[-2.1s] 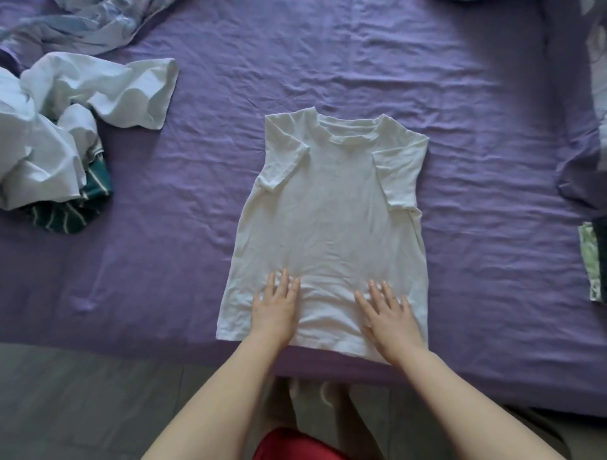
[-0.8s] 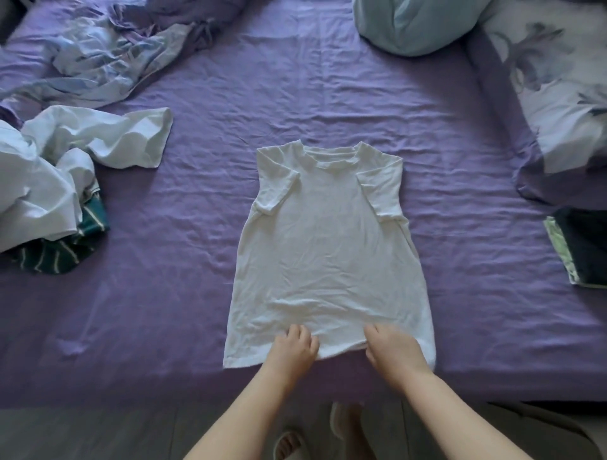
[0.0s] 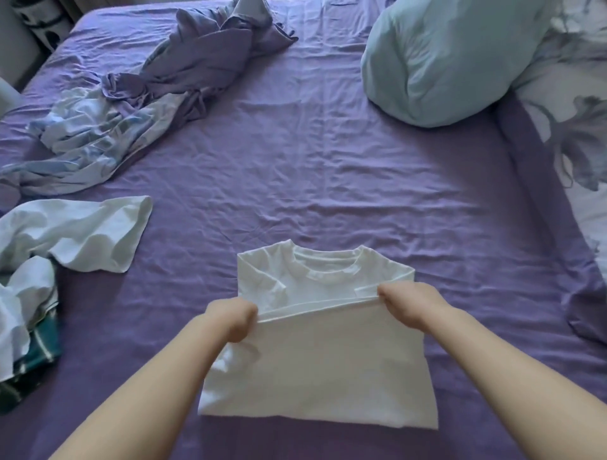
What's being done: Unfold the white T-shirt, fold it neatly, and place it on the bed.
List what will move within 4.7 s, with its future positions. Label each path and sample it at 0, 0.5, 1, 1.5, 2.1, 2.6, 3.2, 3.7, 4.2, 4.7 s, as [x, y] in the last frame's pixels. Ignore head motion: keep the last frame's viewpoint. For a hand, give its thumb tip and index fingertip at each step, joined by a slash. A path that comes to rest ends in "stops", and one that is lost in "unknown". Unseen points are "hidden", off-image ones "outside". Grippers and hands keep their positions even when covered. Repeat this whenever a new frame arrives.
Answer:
white T-shirt: [324, 340] [319, 311] [316, 307] [316, 307] [319, 310] [309, 306] [248, 312] [238, 310] [253, 311] [226, 319]
left hand: [242, 316]/[248, 317] [240, 255]/[249, 256] [321, 292]/[319, 275] [354, 310]/[350, 280] [416, 415]/[405, 370] [370, 345]/[373, 332] [230, 361]/[267, 331] [232, 341]/[224, 343] [236, 347]/[226, 334] [195, 338]/[199, 335]
right hand: [389, 293]/[386, 297] [406, 258]/[396, 253] [343, 286]/[347, 271] [375, 274]/[376, 248] [394, 277]/[398, 255] [378, 264]/[379, 246] [259, 258]/[271, 227] [243, 288]/[235, 257] [260, 267]/[252, 236] [275, 270]/[281, 267]

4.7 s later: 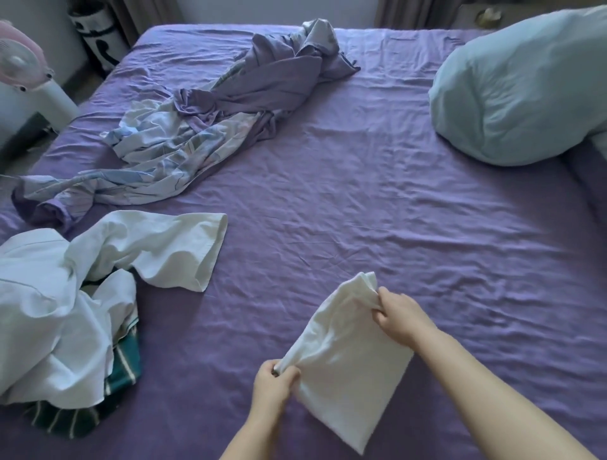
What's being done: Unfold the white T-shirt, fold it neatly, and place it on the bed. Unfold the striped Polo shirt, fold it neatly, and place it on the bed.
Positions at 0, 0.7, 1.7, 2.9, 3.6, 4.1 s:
white T-shirt: [349, 359] outside hidden outside outside outside
left hand: [300, 373]/[295, 368] [473, 313]/[440, 278] unknown
right hand: [375, 304]/[382, 302] outside unknown

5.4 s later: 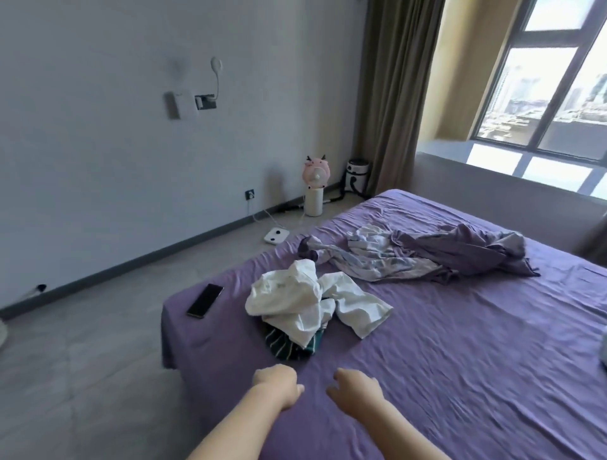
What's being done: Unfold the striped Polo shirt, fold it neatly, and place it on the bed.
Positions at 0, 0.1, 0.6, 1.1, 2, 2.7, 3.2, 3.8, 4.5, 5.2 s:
green striped polo shirt: [289, 345] [289, 345] [289, 345] [289, 345] [293, 332] [353, 373] [503, 447] outside outside [589, 423]
white trousers: [308, 299] [308, 299] [308, 299] [304, 311] [306, 290] [327, 292] [352, 297] stops
left hand: [304, 384]/[289, 384] [300, 367]/[286, 370] [287, 300]/[287, 295] [299, 339]/[320, 320] [310, 301]/[320, 303] [339, 336]/[347, 318] [513, 438]/[525, 425] outside [591, 397]/[604, 390] outside
right hand: [334, 385]/[337, 381] [331, 365]/[335, 363] [306, 309]/[313, 312] [313, 329]/[324, 331] [303, 330]/[322, 329] [390, 397]/[388, 387] [550, 435]/[540, 419] outside outside outside

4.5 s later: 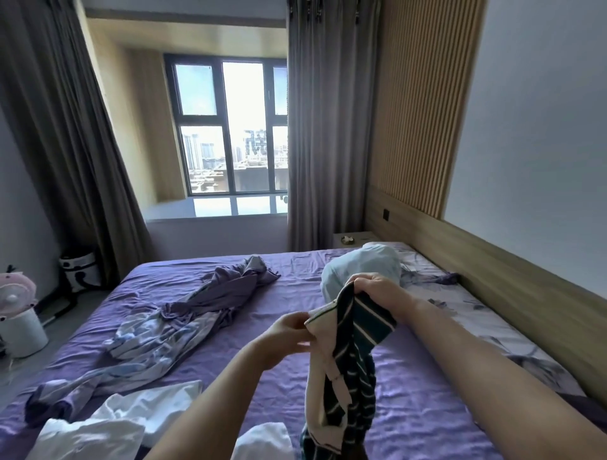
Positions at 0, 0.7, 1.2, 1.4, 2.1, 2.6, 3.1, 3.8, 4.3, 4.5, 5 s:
green striped polo shirt: [346, 375] [324, 360] [347, 345] [366, 343] [457, 428] outside outside [399, 445] outside outside outside
left hand: [323, 339]/[325, 331] [324, 271]/[316, 271] [327, 359]/[329, 349] [328, 345]/[332, 345] [413, 338]/[392, 328] outside outside [370, 395]/[364, 396] [350, 393]/[343, 393] [351, 396]/[338, 399] [338, 403]/[328, 404]
right hand: [351, 288]/[344, 296] [329, 298]/[325, 260] [346, 250]/[341, 252] [368, 254]/[364, 258] [507, 337]/[501, 347] [551, 451]/[545, 455] outside [423, 403]/[417, 404] [396, 389]/[390, 390] [394, 396]/[395, 390] [405, 397]/[408, 384]

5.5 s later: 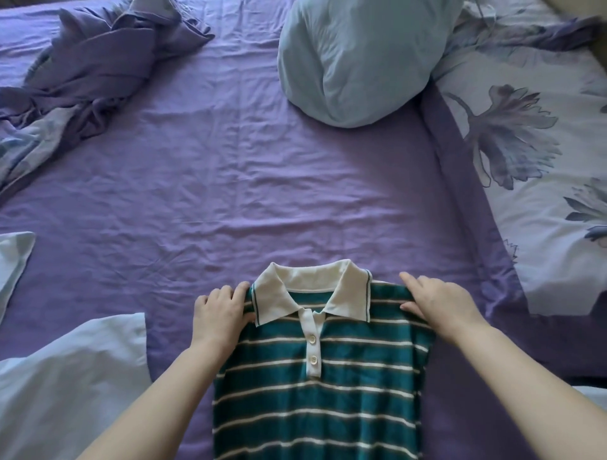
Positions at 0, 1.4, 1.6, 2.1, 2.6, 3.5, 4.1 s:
green striped polo shirt: [320, 375] [325, 388] [325, 388] [325, 388] [325, 388] [321, 395] [319, 372]
left hand: [252, 310]/[242, 279] [277, 334]/[251, 298] [277, 333]/[252, 298] [294, 373]/[274, 335] outside outside [265, 422]/[253, 413]
right hand: [406, 310]/[408, 273] [377, 328]/[396, 303] [378, 327]/[396, 300] [339, 387]/[347, 349] outside outside [359, 443]/[375, 407]

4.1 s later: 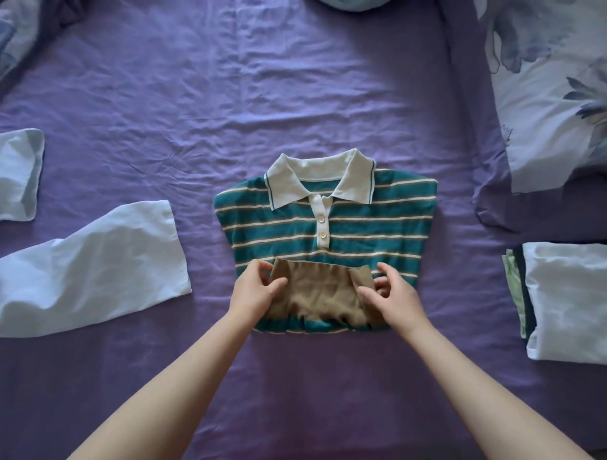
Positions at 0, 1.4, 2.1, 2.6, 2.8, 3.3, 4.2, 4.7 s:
green striped polo shirt: [324, 251] [325, 219] [325, 219] [324, 220] [302, 222] [281, 229] [282, 229] [292, 221]
left hand: [284, 277]/[274, 272] [333, 216]/[324, 195] [406, 296]/[404, 267] [387, 253]/[385, 257] [328, 259]/[329, 232] [250, 275]/[269, 245] [259, 242]/[252, 256] [259, 224]/[269, 227]
right hand: [360, 288]/[373, 267] [337, 213]/[338, 192] [402, 193]/[394, 171] [393, 188]/[381, 181] [346, 177]/[347, 180] [255, 179]/[249, 169] [282, 183]/[285, 151] [311, 173]/[321, 165]

